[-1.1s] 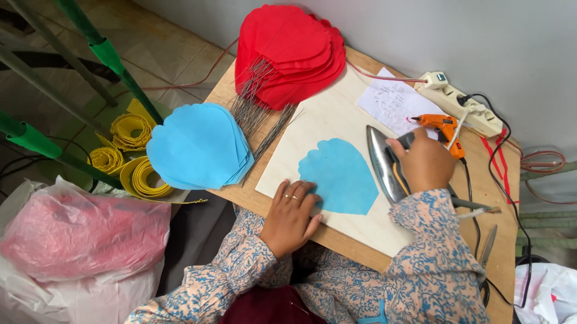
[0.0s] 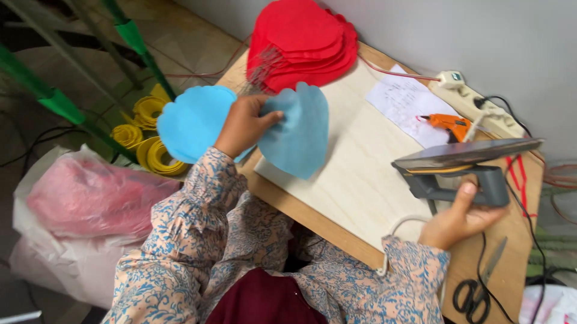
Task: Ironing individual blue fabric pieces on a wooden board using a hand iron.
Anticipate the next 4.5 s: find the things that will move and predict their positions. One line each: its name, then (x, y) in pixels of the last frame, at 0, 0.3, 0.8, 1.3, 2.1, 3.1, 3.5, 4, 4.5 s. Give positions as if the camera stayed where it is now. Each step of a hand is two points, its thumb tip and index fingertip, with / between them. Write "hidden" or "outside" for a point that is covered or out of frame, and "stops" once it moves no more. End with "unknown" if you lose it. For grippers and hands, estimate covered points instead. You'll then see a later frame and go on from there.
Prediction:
light blue fabric petal: (296, 131) (209, 115) (207, 124) stops
grey hand iron: (460, 169) (455, 173) (461, 169) (461, 169) (461, 173) (463, 171) (469, 167) (478, 169) (467, 181)
left hand: (283, 114)/(281, 116) (191, 102)/(184, 86) (186, 105)/(170, 75) (177, 125)/(161, 99) (241, 164)/(233, 134) (239, 166)/(233, 133) (298, 232)/(312, 214) (313, 245)/(307, 239) (346, 285)/(343, 280)
right hand: (472, 186)/(501, 190) (506, 230)/(535, 242) (453, 193)/(495, 187) (445, 178)/(468, 176) (448, 177)/(470, 167) (449, 181)/(465, 173) (446, 188)/(457, 187) (453, 190)/(467, 190) (498, 252)/(542, 254)

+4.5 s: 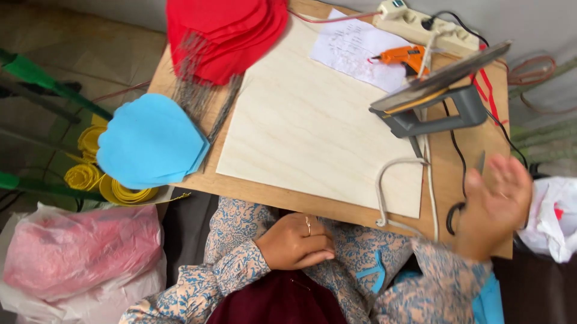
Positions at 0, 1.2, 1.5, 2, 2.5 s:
bundle of blue petals with wire stems: (489, 302) (489, 302) (489, 302) (528, 317) outside
left hand: (335, 255)/(333, 250) (299, 250)/(299, 235) (298, 248)/(297, 235) (302, 248)/(300, 234) (259, 221)/(263, 218)
right hand: (474, 172)/(513, 162) outside outside (473, 316)/outside outside

